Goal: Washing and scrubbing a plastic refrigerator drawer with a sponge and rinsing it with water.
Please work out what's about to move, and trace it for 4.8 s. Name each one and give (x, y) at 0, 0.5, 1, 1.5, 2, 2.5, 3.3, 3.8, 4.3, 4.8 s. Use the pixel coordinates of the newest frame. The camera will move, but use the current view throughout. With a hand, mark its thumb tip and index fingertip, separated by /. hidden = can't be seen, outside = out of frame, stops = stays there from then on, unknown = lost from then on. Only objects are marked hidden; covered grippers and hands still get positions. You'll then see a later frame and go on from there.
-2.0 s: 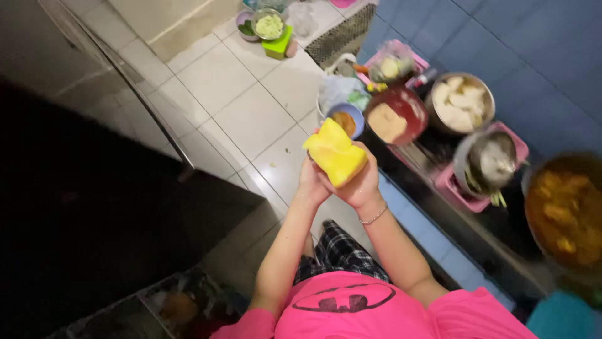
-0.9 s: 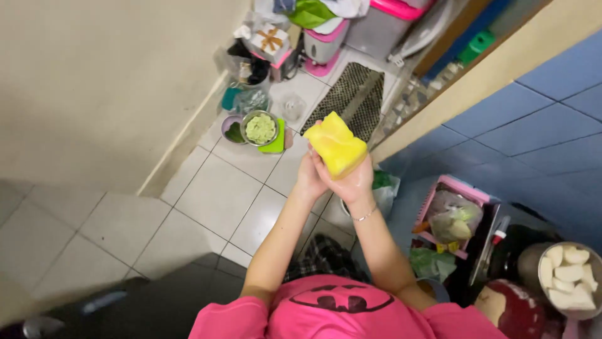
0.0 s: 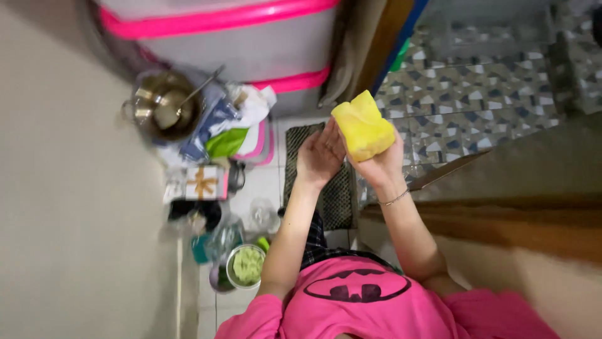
yellow sponge: (363, 126) (479, 15) outside outside outside outside outside outside outside outside
left hand: (318, 132)/(334, 118) (432, 21)/(450, 22) outside outside outside outside outside outside outside (533, 3)/(520, 13)
right hand: (384, 119)/(357, 107) (500, 22)/(487, 4) outside outside outside outside outside outside outside outside/(536, 1)

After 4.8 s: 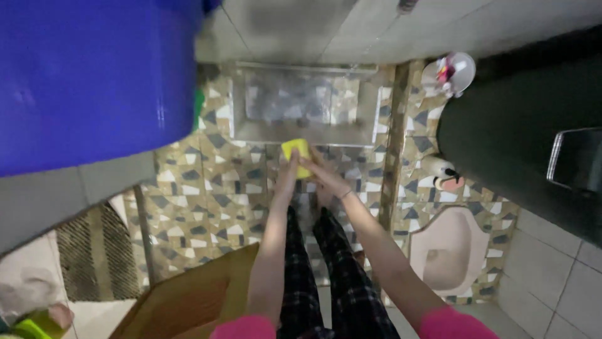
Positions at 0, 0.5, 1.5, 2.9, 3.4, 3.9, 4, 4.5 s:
yellow sponge: (297, 157) (300, 144) (326, 167) (384, 175) (427, 140) (422, 142) stops
clear plastic refrigerator drawer: (305, 105) (305, 105) (325, 117) (355, 118) (369, 134) (369, 134) (368, 134) (375, 126)
left hand: (295, 152)/(290, 148) (266, 133)/(242, 132) (273, 145)/(268, 144) (395, 166)/(377, 151) (388, 187)/(376, 180) (388, 181)/(374, 174) (388, 179)/(374, 174) (391, 172)/(379, 165)
right hand: (305, 158)/(305, 145) (303, 152)/(302, 136) (323, 167)/(334, 151) (386, 174)/(406, 171) (427, 143)/(446, 136) (562, 175)/(578, 163) (601, 169)/(598, 159) (568, 99)/(564, 106)

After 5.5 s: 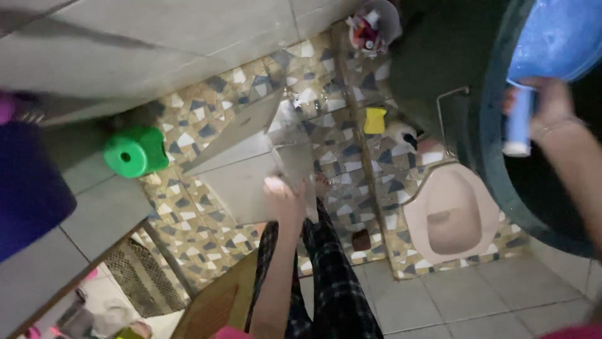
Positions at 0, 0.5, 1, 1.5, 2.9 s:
clear plastic refrigerator drawer: (256, 160) (241, 181) (243, 184) (212, 199) (206, 207)
blue plastic water dipper: (557, 40) (520, 173) (305, 225) (273, 215) (260, 207)
left hand: (303, 183)/(279, 179) (297, 179)/(266, 157) (266, 170)/(243, 164) (238, 211)/(197, 204) (226, 217)/(183, 202)
right hand: (533, 80)/(525, 86) (543, 254)/(536, 254) (342, 250)/(341, 251) (299, 237)/(321, 209) (284, 223)/(306, 201)

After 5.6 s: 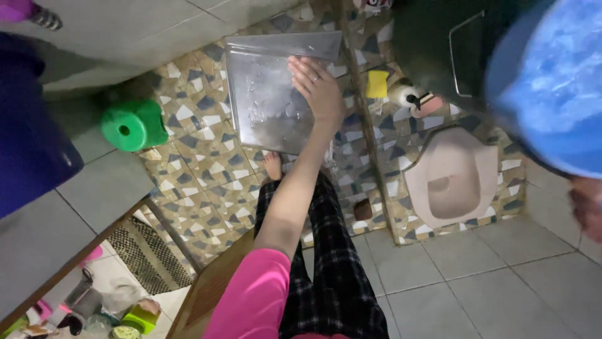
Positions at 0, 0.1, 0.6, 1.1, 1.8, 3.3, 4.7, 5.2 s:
clear plastic refrigerator drawer: (280, 92) (273, 97) (244, 107) (229, 119) (228, 129) (237, 131) (209, 170) (199, 172)
blue plastic water dipper: hidden (526, 97) (359, 126) (345, 121) (306, 121) hidden hidden hidden
left hand: (322, 76)/(304, 58) (316, 77)/(294, 62) (282, 87)/(259, 75) (252, 114)/(217, 93) (252, 147)/(214, 119) (286, 135)/(252, 114) (195, 138)/(164, 130) (167, 164)/(134, 157)

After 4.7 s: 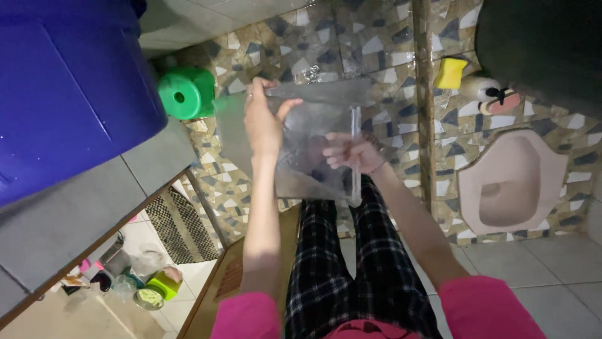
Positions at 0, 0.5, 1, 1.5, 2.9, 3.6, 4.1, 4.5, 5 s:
yellow sponge: (451, 73) (451, 73) (451, 73) (451, 73) (451, 73) (451, 73) (451, 73) (451, 73) (455, 61)
clear plastic refrigerator drawer: (296, 137) (287, 137) (293, 116) (315, 117) (300, 116) (313, 97) (312, 82) (346, 69) (355, 63)
left hand: (300, 98)/(270, 86) (264, 124)/(233, 111) (291, 141)/(243, 134) (274, 150)/(273, 157) (231, 159)/(229, 159) (275, 111)/(265, 116) (299, 88)/(249, 73) (329, 96)/(294, 63) (333, 80)/(305, 40)
right hand: (352, 159)/(329, 136) (334, 168)/(309, 148) (287, 167)/(280, 159) (279, 181)/(272, 172) (345, 136)/(337, 135) (353, 124)/(351, 120) (341, 112)/(336, 114) (356, 112)/(353, 113) (431, 72)/(452, 62)

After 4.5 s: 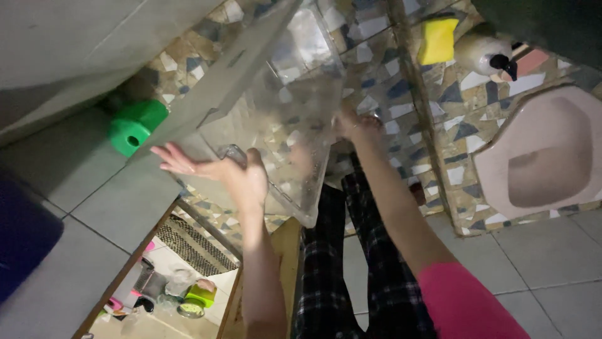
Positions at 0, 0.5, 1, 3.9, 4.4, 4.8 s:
yellow sponge: (438, 40) (444, 25) (270, 116) (341, 72) (322, 57) (324, 49)
clear plastic refrigerator drawer: (259, 113) (270, 98) (254, 103) (249, 127) (268, 100) (270, 92)
left hand: (250, 152)/(163, 142) (247, 130)/(161, 108) (253, 145)/(182, 133) unknown
right hand: (333, 108)/(330, 109) (418, 36)/(447, 14) (279, 117)/(274, 97) (342, 60)/(345, 48) (335, 43)/(346, 27) (338, 38)/(353, 20)

